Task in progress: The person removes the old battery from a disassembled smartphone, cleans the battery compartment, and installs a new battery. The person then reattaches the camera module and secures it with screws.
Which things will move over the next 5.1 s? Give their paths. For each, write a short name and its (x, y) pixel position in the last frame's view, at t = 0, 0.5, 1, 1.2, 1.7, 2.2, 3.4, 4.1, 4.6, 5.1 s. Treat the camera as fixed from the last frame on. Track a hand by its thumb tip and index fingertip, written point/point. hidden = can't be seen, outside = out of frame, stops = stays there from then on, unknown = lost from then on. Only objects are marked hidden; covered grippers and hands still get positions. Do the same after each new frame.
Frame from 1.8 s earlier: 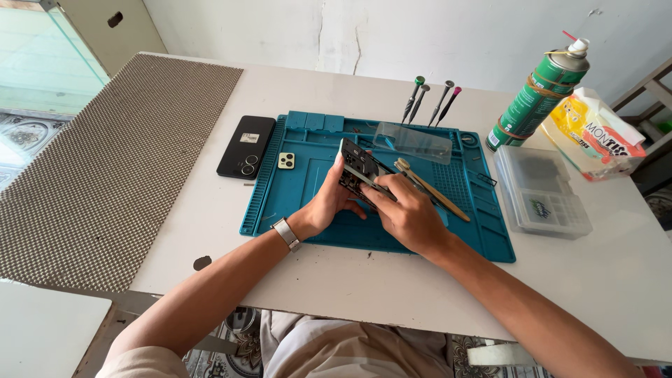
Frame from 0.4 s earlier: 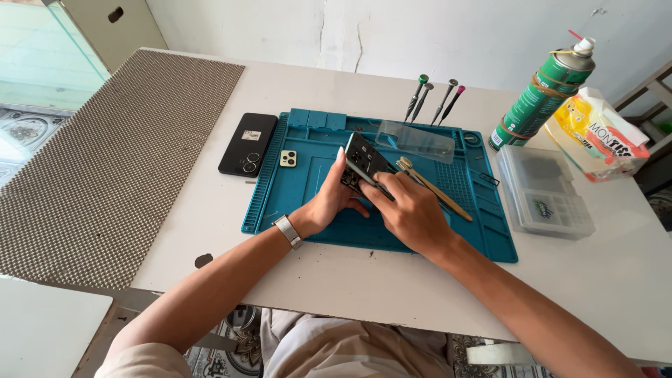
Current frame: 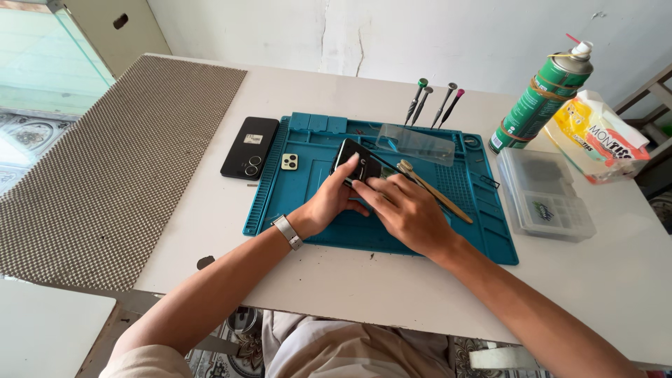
opened smartphone with exposed battery: (368, 170) (371, 171) (369, 171) (371, 169) (364, 154) (367, 155) (375, 150) (381, 173) (379, 179) (375, 182)
left hand: (352, 158)/(377, 176) (341, 155)/(368, 169) (348, 151)/(371, 158) (333, 144)/(365, 147) (314, 135)/(352, 126) (314, 128)/(346, 126) (359, 172)/(348, 130) (333, 141)/(356, 162) (356, 157)/(364, 163) (364, 168)/(363, 169)
right hand: (375, 203)/(355, 182) (375, 201)/(395, 153) (372, 207)/(392, 162) (372, 205)/(394, 158) (409, 164)/(394, 181) (413, 161)/(404, 182) (420, 154)/(415, 183) (433, 150)/(416, 174) (412, 165)/(410, 180) (409, 175)/(404, 177)

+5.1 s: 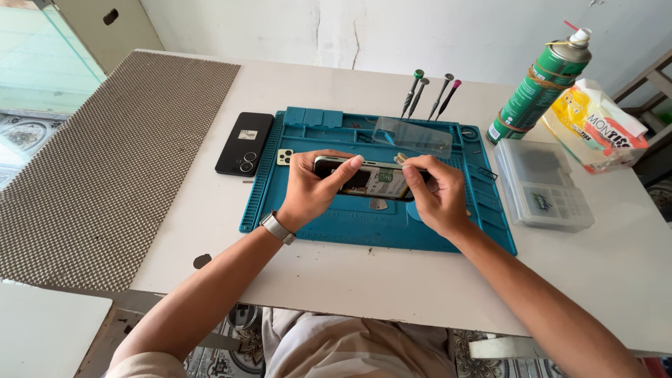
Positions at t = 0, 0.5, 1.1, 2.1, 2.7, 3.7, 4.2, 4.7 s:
opened smartphone with exposed battery: (372, 177) (369, 180) (379, 178) (371, 172) (368, 174) (366, 178) (385, 169) (386, 150)
left hand: (359, 163)/(359, 165) (372, 197)/(374, 174) (366, 170)/(363, 164) (355, 168)/(355, 155) (351, 169)/(350, 162) (358, 181)/(357, 170) (343, 173)/(337, 166) (340, 146)/(347, 145)
right hand: (405, 169)/(401, 172) (388, 184)/(390, 172) (396, 171)/(398, 169) (389, 170)/(393, 169) (383, 177)/(386, 171) (376, 184)/(382, 176) (409, 187)/(415, 173) (420, 148)/(417, 161)

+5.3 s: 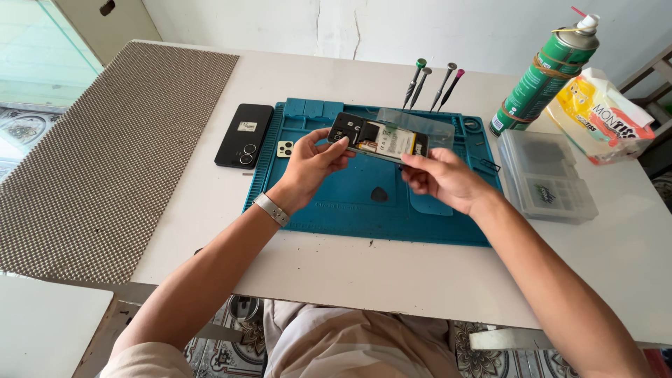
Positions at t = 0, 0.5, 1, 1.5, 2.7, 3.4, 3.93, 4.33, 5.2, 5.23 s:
opened smartphone with exposed battery: (379, 140) (377, 134) (370, 133) (369, 136) (382, 133) (377, 151) (376, 160) (382, 135) (364, 134) (364, 135)
left hand: (346, 141)/(344, 132) (343, 135)/(348, 139) (355, 153)/(362, 154) (360, 160)/(361, 157) (331, 126)/(353, 135) (331, 128)/(345, 138) (335, 128)/(343, 146) (330, 122)/(350, 139) (328, 127)/(339, 134) (327, 126)/(339, 133)
right hand: (406, 156)/(405, 165) (405, 154)/(409, 172) (401, 156)/(398, 181) (397, 161)/(398, 178) (436, 131)/(413, 163) (430, 134)/(405, 151) (427, 135)/(412, 154) (436, 131)/(412, 144) (403, 156)/(395, 157) (400, 158)/(393, 158)

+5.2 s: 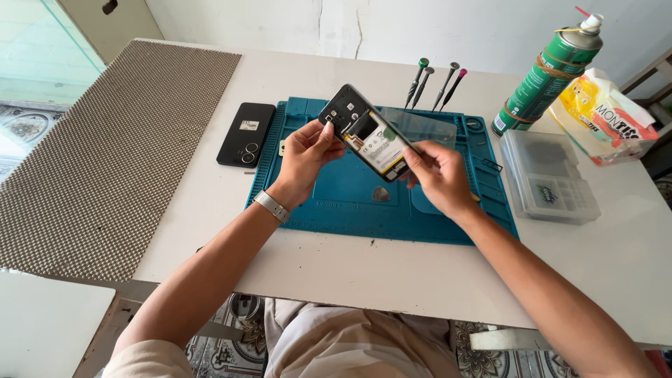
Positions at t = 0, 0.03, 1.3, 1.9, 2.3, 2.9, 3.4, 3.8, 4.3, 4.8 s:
opened smartphone with exposed battery: (368, 132) (368, 133) (376, 163) (396, 158) (398, 160) (406, 160) (404, 166) (402, 169) stops
pale square camera module cover: (281, 148) (281, 148) (281, 148) (281, 148) (281, 148) (281, 148) (289, 147) (339, 129) (378, 141) (364, 143)
left hand: (331, 124)/(342, 132) (330, 124)/(342, 131) (357, 154)/(364, 149) (372, 165)/(374, 159) (372, 163)/(374, 156) (368, 164)/(367, 161) (296, 158)/(288, 139) (346, 146)/(343, 116) (372, 160)/(376, 127) (354, 138)/(355, 150)
right hand: (406, 154)/(398, 155) (404, 157)/(396, 156) (388, 182)/(396, 179) (417, 152)/(421, 169) (422, 149)/(410, 162) (444, 137)/(417, 143) (436, 139)/(410, 148) (432, 141)/(407, 155) stops

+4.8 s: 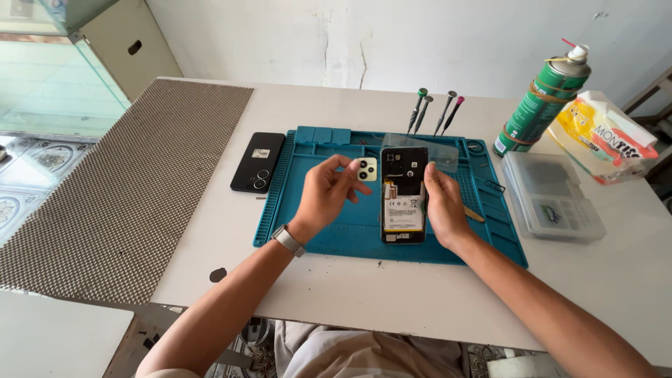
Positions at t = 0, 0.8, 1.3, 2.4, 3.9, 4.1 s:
opened smartphone with exposed battery: (404, 195) (392, 196) stops
left hand: (358, 162)/(360, 174) (364, 169)/(355, 181) (363, 169)/(353, 155) (376, 186)/(376, 154) (375, 188)/(365, 186) (376, 186)/(364, 187)
right hand: (431, 165)/(407, 181) (417, 178)/(409, 201) (415, 181)/(398, 198) stops

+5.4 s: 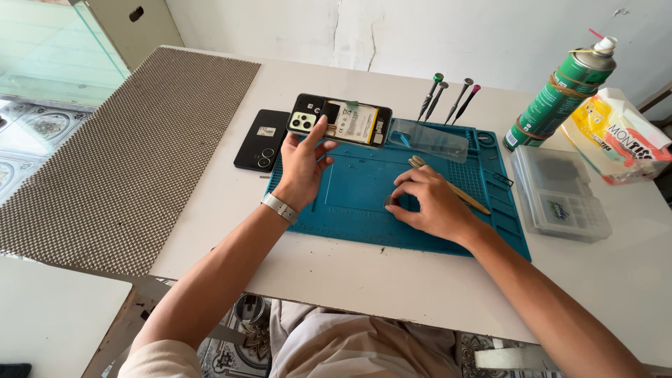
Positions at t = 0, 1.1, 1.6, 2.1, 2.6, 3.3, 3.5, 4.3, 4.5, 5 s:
opened smartphone with exposed battery: (339, 121) (364, 142) (377, 157) (371, 186) (374, 201) stops
pale square camera module cover: (302, 122) (329, 135) (345, 151) (344, 182) (341, 199) stops
small metal pry pick: (391, 202) (409, 183) hidden hidden hidden (411, 168) (411, 168) hidden hidden hidden
dark gray precision screwdriver: hidden hidden hidden hidden hidden (454, 142) (447, 150) (399, 125) (396, 127) (392, 123)
left hand: (325, 120)/(318, 127) (353, 145)/(327, 114) (369, 160)/(341, 128) (362, 154)/(346, 159) (350, 223)/(345, 178) (354, 222)/(342, 178) (357, 206)/(342, 163) (349, 145)/(349, 139) (351, 151)/(352, 150) (368, 161)/(354, 153)
right hand: (389, 212)/(396, 206) (406, 190)/(411, 180) (405, 190)/(423, 140) (385, 225)/(396, 181) (402, 205)/(411, 177) (446, 150)/(448, 153) (451, 146)/(454, 144) (405, 118)/(417, 104) (400, 119)/(413, 107) (398, 116)/(412, 102)

